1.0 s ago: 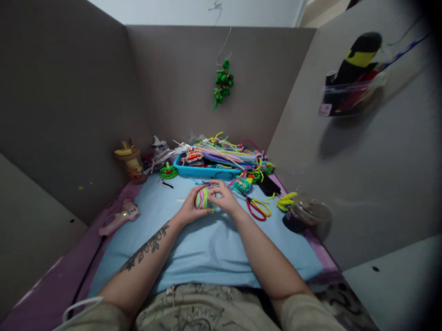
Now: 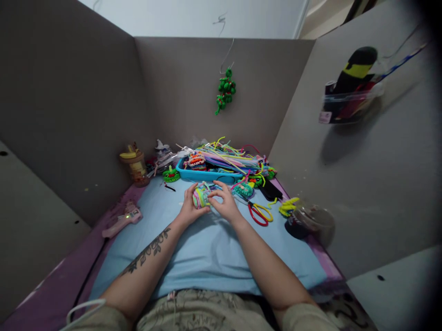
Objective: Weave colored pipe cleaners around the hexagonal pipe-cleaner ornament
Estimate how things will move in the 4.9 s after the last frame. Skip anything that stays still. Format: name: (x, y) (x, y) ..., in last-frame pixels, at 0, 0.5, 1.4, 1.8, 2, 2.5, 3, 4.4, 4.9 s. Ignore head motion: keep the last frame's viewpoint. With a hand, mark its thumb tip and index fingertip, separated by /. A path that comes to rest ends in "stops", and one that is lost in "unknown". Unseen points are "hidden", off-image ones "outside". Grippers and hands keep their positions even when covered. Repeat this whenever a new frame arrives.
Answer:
left hand: (210, 208)/(197, 184) (208, 207)/(199, 188) (208, 204)/(196, 186) (211, 209)/(199, 185) (209, 206)/(200, 185) (201, 197)/(203, 186) (202, 197)/(204, 189) (208, 208)/(197, 184) (201, 195)/(201, 187)

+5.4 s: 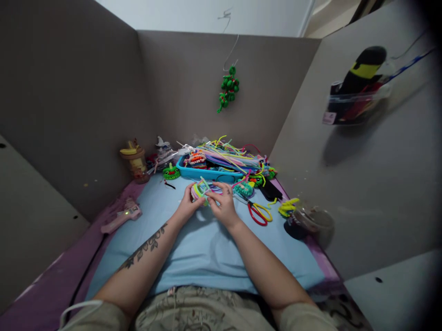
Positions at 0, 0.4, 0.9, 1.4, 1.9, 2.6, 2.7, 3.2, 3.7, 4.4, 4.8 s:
right hand: (210, 198)/(205, 195) (209, 200)/(202, 196) (209, 199)/(206, 200) (210, 198)/(208, 200) (213, 194)/(206, 199) (209, 200)/(204, 200) (209, 200)/(205, 199) (206, 203)/(207, 205) (207, 198)/(207, 197) stops

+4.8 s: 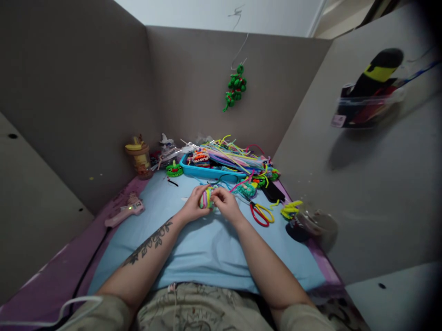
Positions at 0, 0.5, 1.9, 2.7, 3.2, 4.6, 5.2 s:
multicolored woven pipe-cleaner ornament: (207, 198) (209, 200) (206, 198) (217, 188) (217, 186) (212, 194) (213, 190)
left hand: (210, 209)/(211, 186) (209, 210)/(212, 188) (213, 211)/(209, 185) (208, 201)/(199, 181) (205, 194)/(200, 183) (207, 196)/(202, 184) (206, 195)/(198, 179)
right hand: (213, 198)/(213, 198) (214, 195)/(214, 191) (212, 197)/(212, 189) (227, 185)/(227, 187) (224, 186)/(225, 185) (220, 189)/(219, 186) (222, 187)/(222, 185)

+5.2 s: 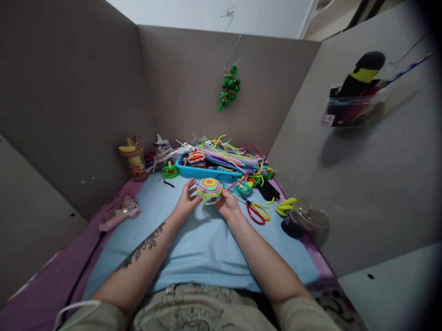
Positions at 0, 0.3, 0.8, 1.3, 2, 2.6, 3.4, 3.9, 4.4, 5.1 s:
multicolored woven pipe-cleaner ornament: (210, 190) (209, 187) (207, 187) (210, 187) (203, 196) (199, 192) (197, 190) (194, 185) (193, 181) (189, 181)
left hand: (203, 196)/(194, 180) (205, 197)/(198, 183) (203, 196)/(197, 181) (199, 194)/(187, 179) (209, 207)/(205, 186) (203, 197)/(196, 183) (200, 192)/(190, 180) (195, 183)/(188, 178) (196, 181)/(186, 176) (194, 182)/(183, 175)
right hand: (218, 187)/(219, 186) (218, 188)/(221, 188) (217, 188)/(218, 188) (219, 188)/(219, 189) (210, 194)/(208, 198) (207, 199)/(205, 196) (225, 163)/(222, 163) (222, 150)/(219, 150) (209, 146)/(207, 147) (212, 146)/(210, 146)

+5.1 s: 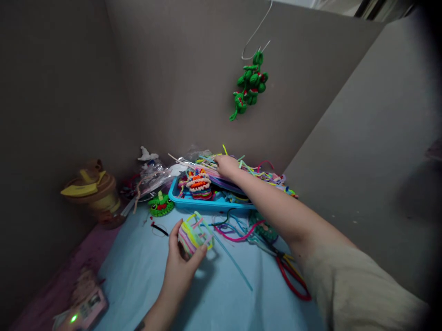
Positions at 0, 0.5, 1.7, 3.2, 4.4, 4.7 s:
multicolored woven pipe-cleaner ornament: (195, 236) (190, 236) (184, 235) (209, 272) (210, 278) (213, 281)
light blue pipe cleaner: hidden (222, 129) (276, 172) (248, 270) (243, 268) (244, 275)
left hand: (205, 244)/(183, 222) (197, 241)/(179, 223) (199, 244)/(167, 220) (217, 286)/(203, 239) (206, 272)/(208, 264) (209, 278)/(213, 266)
right hand: (219, 165)/(215, 164) (220, 132)/(218, 132) (232, 163)/(234, 161) (225, 278)/(221, 278) (219, 273)/(218, 272) (214, 278)/(215, 272)

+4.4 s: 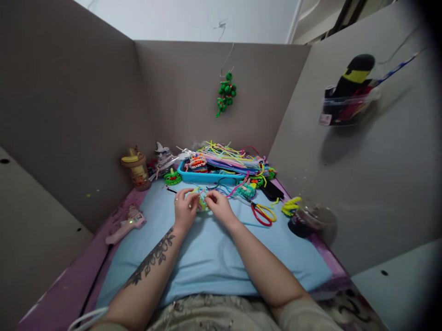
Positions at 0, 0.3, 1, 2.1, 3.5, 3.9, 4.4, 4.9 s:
light blue pipe cleaner: (220, 197) (219, 199) (237, 218) (222, 209) (238, 218) (238, 216) (241, 208) (239, 193)
left hand: (198, 197)/(199, 195) (199, 199)/(202, 195) (201, 201)/(203, 197) (202, 201)/(202, 200) (201, 201)/(204, 199) (203, 201)/(204, 197) (204, 202)/(206, 198) (207, 203)/(207, 202)

